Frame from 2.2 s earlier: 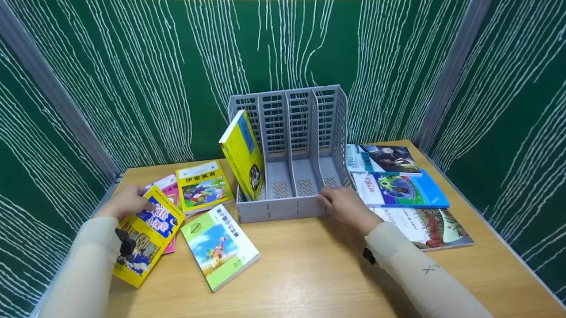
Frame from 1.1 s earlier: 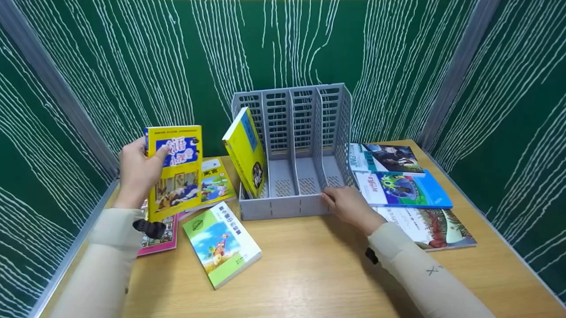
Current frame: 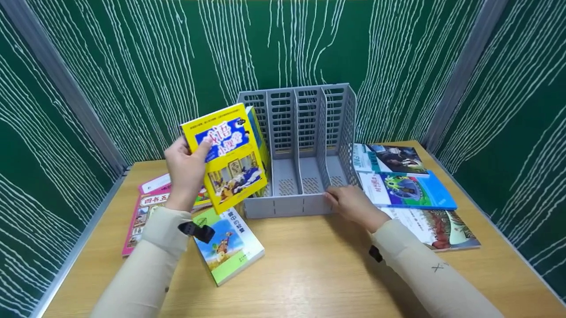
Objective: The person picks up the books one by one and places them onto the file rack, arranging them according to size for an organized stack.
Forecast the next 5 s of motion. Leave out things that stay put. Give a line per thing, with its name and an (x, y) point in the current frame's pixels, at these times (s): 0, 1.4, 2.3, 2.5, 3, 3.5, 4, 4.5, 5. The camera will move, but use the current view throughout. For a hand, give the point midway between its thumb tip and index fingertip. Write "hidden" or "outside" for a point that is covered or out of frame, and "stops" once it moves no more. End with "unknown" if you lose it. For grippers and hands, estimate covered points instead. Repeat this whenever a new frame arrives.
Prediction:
yellow book with blue title panel: (226, 157) (269, 154) (281, 155) (284, 155) (294, 126) (301, 133) (284, 143) (278, 150) (272, 157)
left hand: (218, 133) (255, 144) (270, 152) (273, 150) (273, 169) (280, 193) (283, 198) stops
right hand: (335, 197) (281, 181) (296, 162) (300, 156) (311, 139) (307, 144) (293, 156) (284, 163) (283, 168)

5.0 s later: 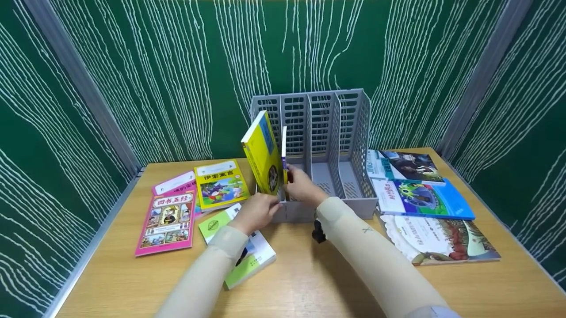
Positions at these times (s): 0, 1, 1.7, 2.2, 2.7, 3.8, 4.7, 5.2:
light green and white book: (236, 245) (236, 245) (236, 245) (241, 248) (246, 251) (249, 246) (256, 240) (276, 222)
left hand: (294, 204) (283, 193) (239, 205) (237, 223) (234, 230) (233, 217) (235, 213) (242, 196)
right hand: (295, 173) (325, 173) (346, 191) (345, 197) (346, 197) (346, 196) (346, 196) (348, 189)

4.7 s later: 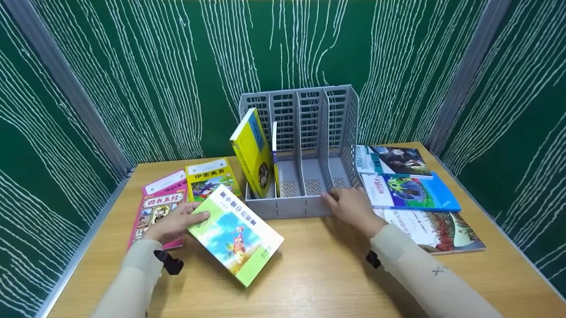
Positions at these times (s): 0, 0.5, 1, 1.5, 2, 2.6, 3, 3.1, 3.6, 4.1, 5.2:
light green and white book: (234, 234) (250, 213) (267, 190) (282, 179) (293, 173) (299, 176) (302, 178) (302, 179) (302, 169) (296, 139) (287, 143)
left hand: (226, 210) (232, 194) (247, 183) (262, 176) (271, 172) (277, 177) (279, 178) (279, 177) (263, 173) (275, 185) (283, 199)
right hand: (336, 191) (338, 184) (328, 172) (302, 192) (299, 194) (303, 185) (302, 182) (302, 182) (309, 168) (316, 145) (297, 145)

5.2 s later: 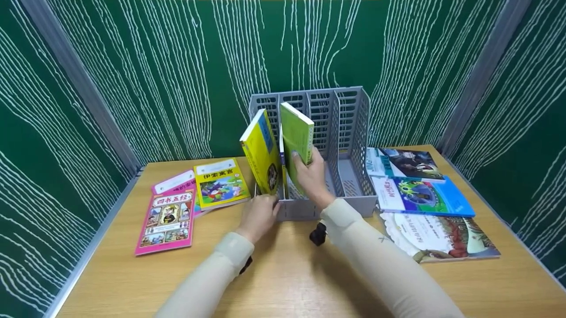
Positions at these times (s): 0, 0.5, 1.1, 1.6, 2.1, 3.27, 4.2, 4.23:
light green and white book: (297, 145) (293, 152) (287, 161) (289, 161) (294, 162) stops
left hand: (292, 200) (292, 202) (293, 200) (292, 199) (266, 191) (185, 220) (169, 233) (169, 233)
right hand: (307, 146) (302, 158) (298, 164) (301, 169) (313, 177) (343, 190) (342, 198) (342, 198)

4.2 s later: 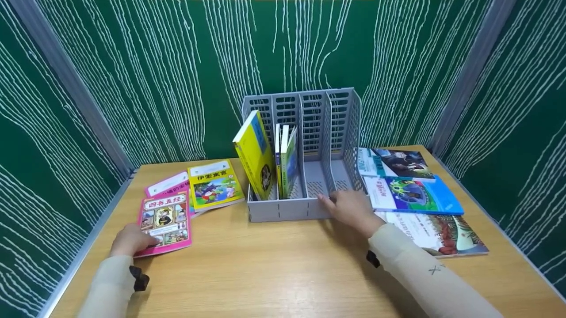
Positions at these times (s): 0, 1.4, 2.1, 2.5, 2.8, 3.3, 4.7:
pink book with framed portrait cover: (164, 224) (172, 197) (188, 172) (196, 164) (214, 154) (251, 154) (311, 168)
left hand: (162, 235) (171, 210) (191, 186) (202, 183) (211, 183) (241, 182) (292, 197)
right hand: (334, 198) (335, 198) (339, 183) (336, 169) (327, 168) (312, 173) (330, 172)

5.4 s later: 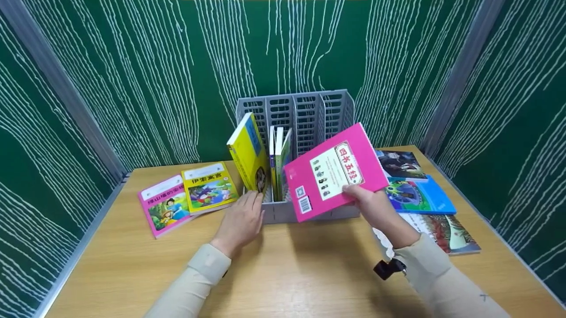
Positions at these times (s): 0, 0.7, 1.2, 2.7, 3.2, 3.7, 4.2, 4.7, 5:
pink book with framed portrait cover: (335, 173) (317, 159) (292, 153) (281, 163) (282, 162) (291, 162) stops
left hand: (275, 201) (274, 202) (274, 203) (273, 205) (274, 204) (262, 188) (211, 185) (204, 194) (206, 201)
right hand: (355, 177) (333, 162) (302, 153) (291, 171) (293, 175) (308, 175) (323, 182) (327, 189) (331, 199)

